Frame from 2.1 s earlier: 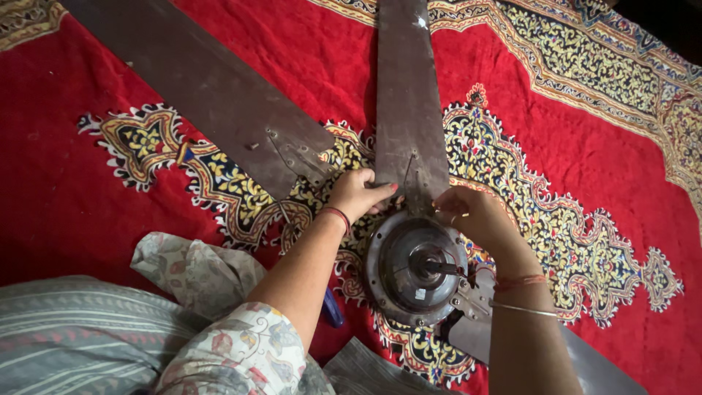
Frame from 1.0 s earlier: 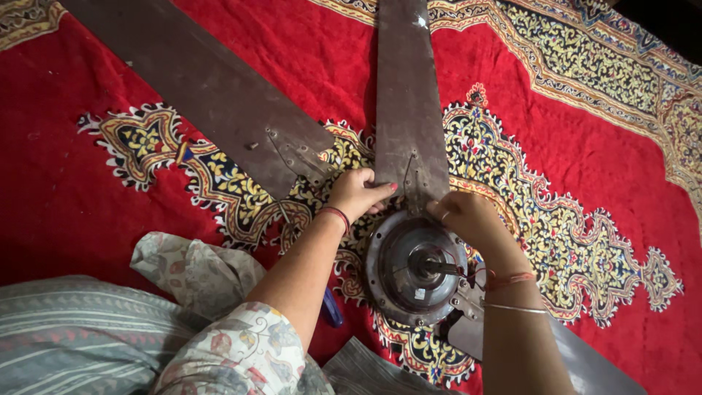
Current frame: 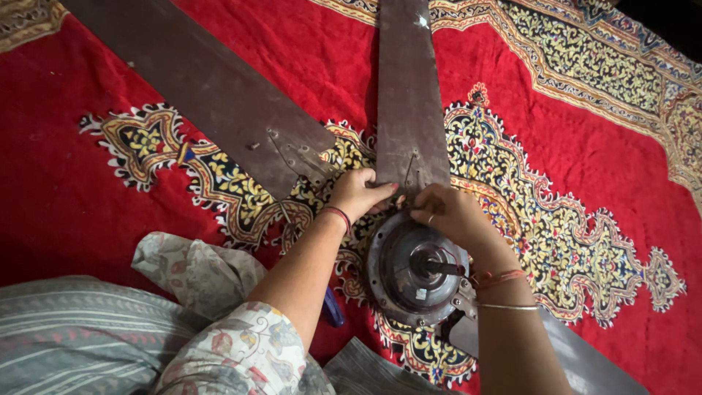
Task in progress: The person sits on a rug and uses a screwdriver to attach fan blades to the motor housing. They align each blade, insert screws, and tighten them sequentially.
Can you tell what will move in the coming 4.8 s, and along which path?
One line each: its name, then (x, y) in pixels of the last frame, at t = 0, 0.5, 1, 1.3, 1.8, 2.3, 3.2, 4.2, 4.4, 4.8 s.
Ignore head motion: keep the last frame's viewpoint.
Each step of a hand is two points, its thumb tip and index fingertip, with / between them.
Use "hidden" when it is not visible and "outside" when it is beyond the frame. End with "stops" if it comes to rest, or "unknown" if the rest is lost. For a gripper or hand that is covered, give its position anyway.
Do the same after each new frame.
blue-handled screwdriver: (332, 306) (332, 306) (332, 306) (332, 306) (328, 292) (477, 253) (509, 249) (515, 239) (515, 241) (514, 235)
left hand: (396, 187)/(382, 194) (395, 187)/(378, 195) (395, 186)/(379, 194) (397, 187)/(381, 195) (379, 182)/(372, 187) (397, 176)/(391, 170) (401, 258)/(395, 227) (379, 306)/(385, 255) stops
right hand: (414, 215)/(420, 206) (429, 211)/(434, 207) (432, 217)/(439, 212) (419, 213)/(423, 204) (336, 328)/(333, 312) (485, 289)/(475, 259) (534, 266)/(546, 250) (555, 247)/(584, 237) (553, 248)/(586, 238) (531, 245)/(569, 221)

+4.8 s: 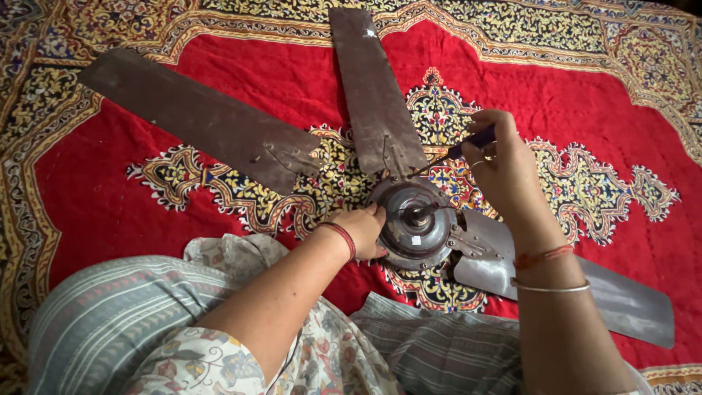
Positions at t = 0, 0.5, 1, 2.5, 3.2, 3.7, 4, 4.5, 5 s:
blue-handled screwdriver: (456, 151) (453, 148) (447, 141) (433, 148) (432, 147) (430, 144) (436, 145) (427, 148) (435, 141)
left hand: (382, 255)/(378, 211) (382, 256)/(379, 208) (379, 257)/(379, 206) (380, 257)/(379, 207) (380, 257)/(380, 207) (381, 256)/(381, 205) (378, 248)/(377, 204) (367, 246)/(368, 197) (374, 248)/(373, 205)
right hand: (463, 148)/(479, 120) (459, 140)/(473, 108) (449, 131)/(468, 104) (437, 141)/(450, 116) (437, 138)/(454, 111) (439, 138)/(448, 102) (445, 138)/(459, 106) (431, 143)/(443, 113) (442, 135)/(459, 101)

